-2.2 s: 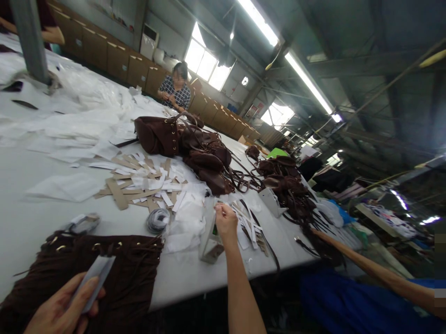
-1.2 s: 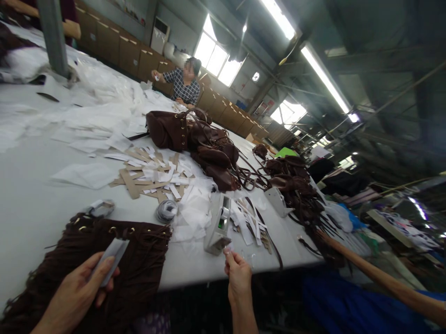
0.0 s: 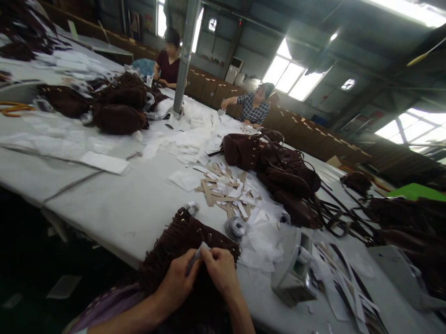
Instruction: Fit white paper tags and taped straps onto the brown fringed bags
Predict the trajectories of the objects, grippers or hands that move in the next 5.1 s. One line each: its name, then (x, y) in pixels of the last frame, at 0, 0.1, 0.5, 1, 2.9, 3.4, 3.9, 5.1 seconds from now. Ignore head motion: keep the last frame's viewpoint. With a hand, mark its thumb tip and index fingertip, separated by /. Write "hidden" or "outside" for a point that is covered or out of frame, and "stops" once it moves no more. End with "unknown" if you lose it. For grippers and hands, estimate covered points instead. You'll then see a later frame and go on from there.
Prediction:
folded white paper tag: (199, 254) (199, 256) (195, 251) (199, 258) (192, 265) (195, 261) (194, 261) (194, 256)
piece of clear tape: hidden hidden hidden hidden (286, 315) (193, 273) (192, 268) hidden
left hand: (202, 259)/(204, 263) (203, 260)/(205, 263) (195, 246)/(199, 257) (203, 256)/(198, 266) (194, 267)/(192, 270) (194, 268)/(192, 266) (193, 259)/(188, 268) (190, 248)/(185, 260)
right hand: (203, 246)/(209, 266) (202, 245)/(209, 269) (204, 250)/(201, 256) (200, 246)/(199, 259) (290, 309)/(284, 315) (194, 272)/(190, 282) (193, 263)/(194, 280) (193, 266)/(190, 253)

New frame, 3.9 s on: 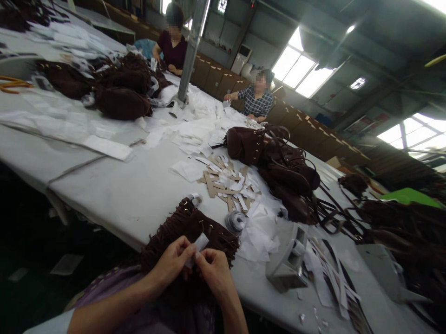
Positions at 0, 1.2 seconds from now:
left hand: (196, 246)/(191, 254) (194, 236)/(188, 247)
right hand: (196, 250)/(196, 265) (196, 252)/(194, 240)

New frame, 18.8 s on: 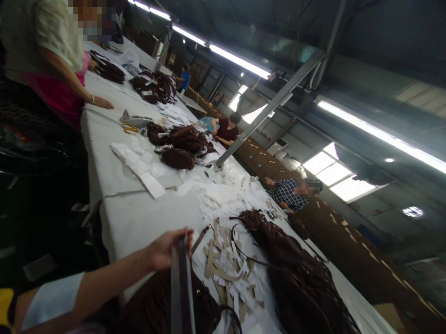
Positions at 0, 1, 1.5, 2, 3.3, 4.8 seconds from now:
long white paper sleeve: (181, 283) (169, 298) (134, 230) (154, 224) (173, 252) (172, 268)
brown bag strap: hidden (249, 328) (222, 261) (225, 264) (228, 293) (211, 306)
left hand: (188, 231)/(190, 234) (157, 300)/(160, 301) (201, 230)/(186, 239) (197, 227)/(186, 234) (227, 262)/(220, 262) (215, 296)/(202, 290)

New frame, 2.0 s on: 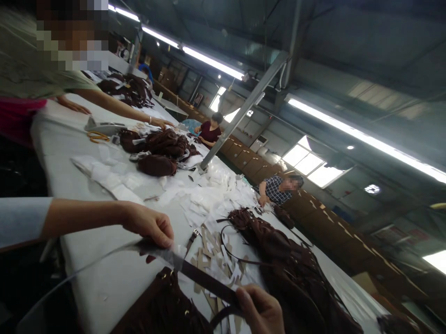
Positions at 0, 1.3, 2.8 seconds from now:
long white paper sleeve: (111, 254) (149, 277) (148, 298)
brown bag strap: (208, 281) (217, 310) (199, 332)
left hand: (170, 246)/(158, 257) (214, 275)/(206, 276) (202, 319)/(187, 315)
right hand: (240, 288)/(239, 307) (216, 282)/(210, 294) (204, 331)/(196, 319)

